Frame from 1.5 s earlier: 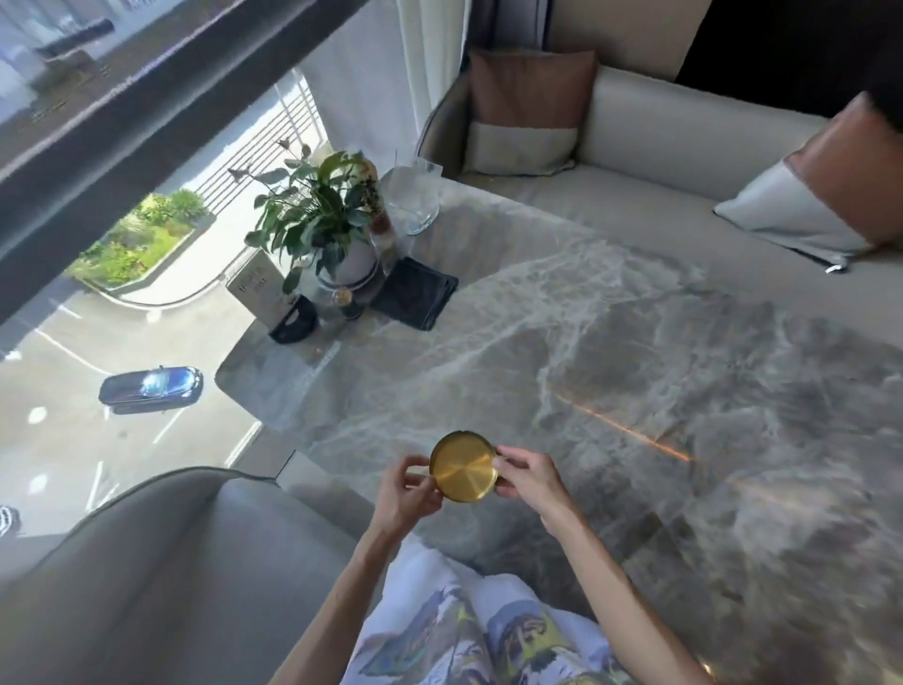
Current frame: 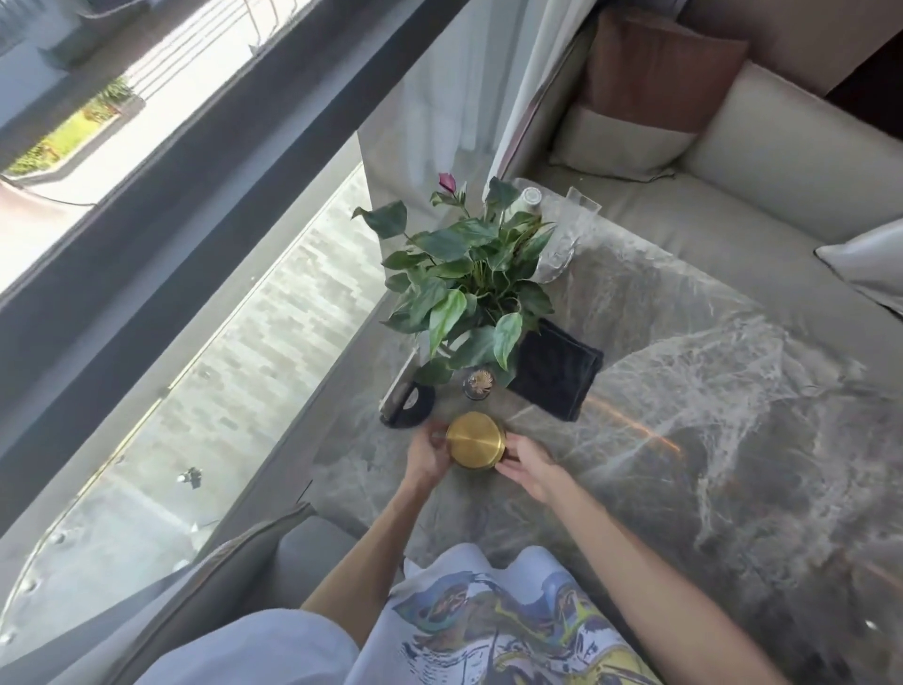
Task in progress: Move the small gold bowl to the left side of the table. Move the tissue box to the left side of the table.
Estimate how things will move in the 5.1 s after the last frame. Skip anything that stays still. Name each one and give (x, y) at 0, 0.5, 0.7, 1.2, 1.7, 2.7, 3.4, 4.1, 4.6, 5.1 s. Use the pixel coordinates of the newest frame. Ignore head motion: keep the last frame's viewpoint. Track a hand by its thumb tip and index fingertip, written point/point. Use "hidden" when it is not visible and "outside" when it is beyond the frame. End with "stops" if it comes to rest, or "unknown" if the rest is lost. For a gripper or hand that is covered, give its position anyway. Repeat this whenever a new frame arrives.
gold square tissue box: hidden hidden hidden hidden outside outside outside outside (657, 615) (593, 591)
left hand: (442, 443)/(450, 431) (450, 448)/(457, 430) (454, 444)/(460, 427) (500, 481)/(489, 455) (679, 628)/(640, 565) outside outside outside outside/(712, 669) outside/(619, 620)
right hand: (505, 445)/(497, 440) (508, 443)/(502, 434) (507, 442)/(508, 432) (565, 500)/(579, 471) (737, 684)/(733, 644) outside outside outside outside (683, 683)/(670, 671)

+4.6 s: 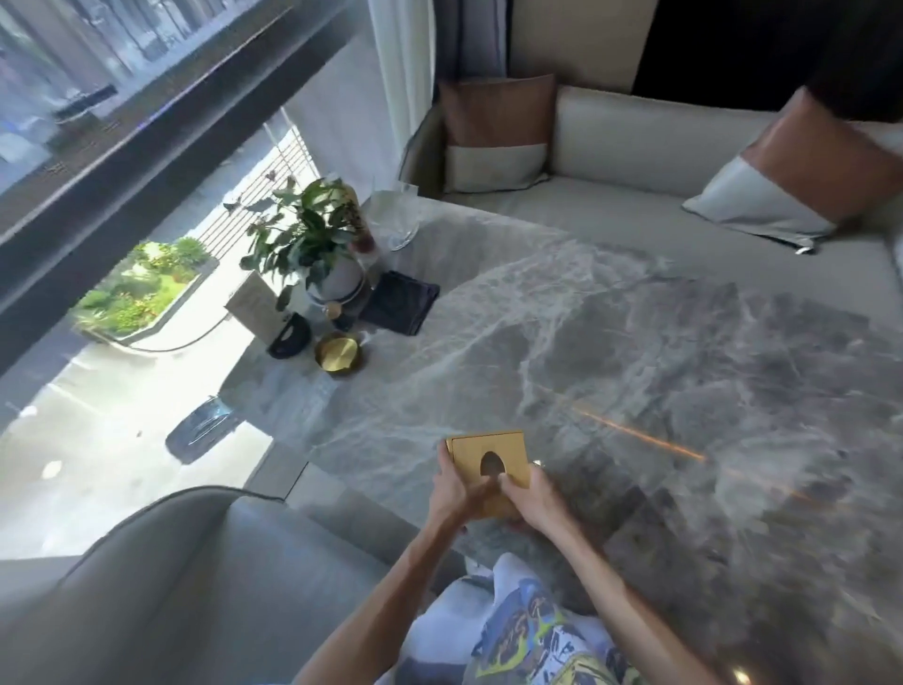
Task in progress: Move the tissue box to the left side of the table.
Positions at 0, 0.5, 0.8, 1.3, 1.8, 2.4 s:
gold square tissue box: (488, 470) (437, 461) (361, 425) (308, 405) (314, 412) (318, 413)
left hand: (499, 479)/(449, 438) (426, 456)/(389, 422) (319, 410)/(307, 379) (240, 371)/(255, 350) (248, 371)/(267, 357) (256, 374)/(272, 354)
right hand: (499, 476)/(509, 481) (432, 455)/(440, 464) (331, 411)/(338, 418) (276, 381)/(277, 397) (286, 387)/(286, 404) (290, 390)/(288, 406)

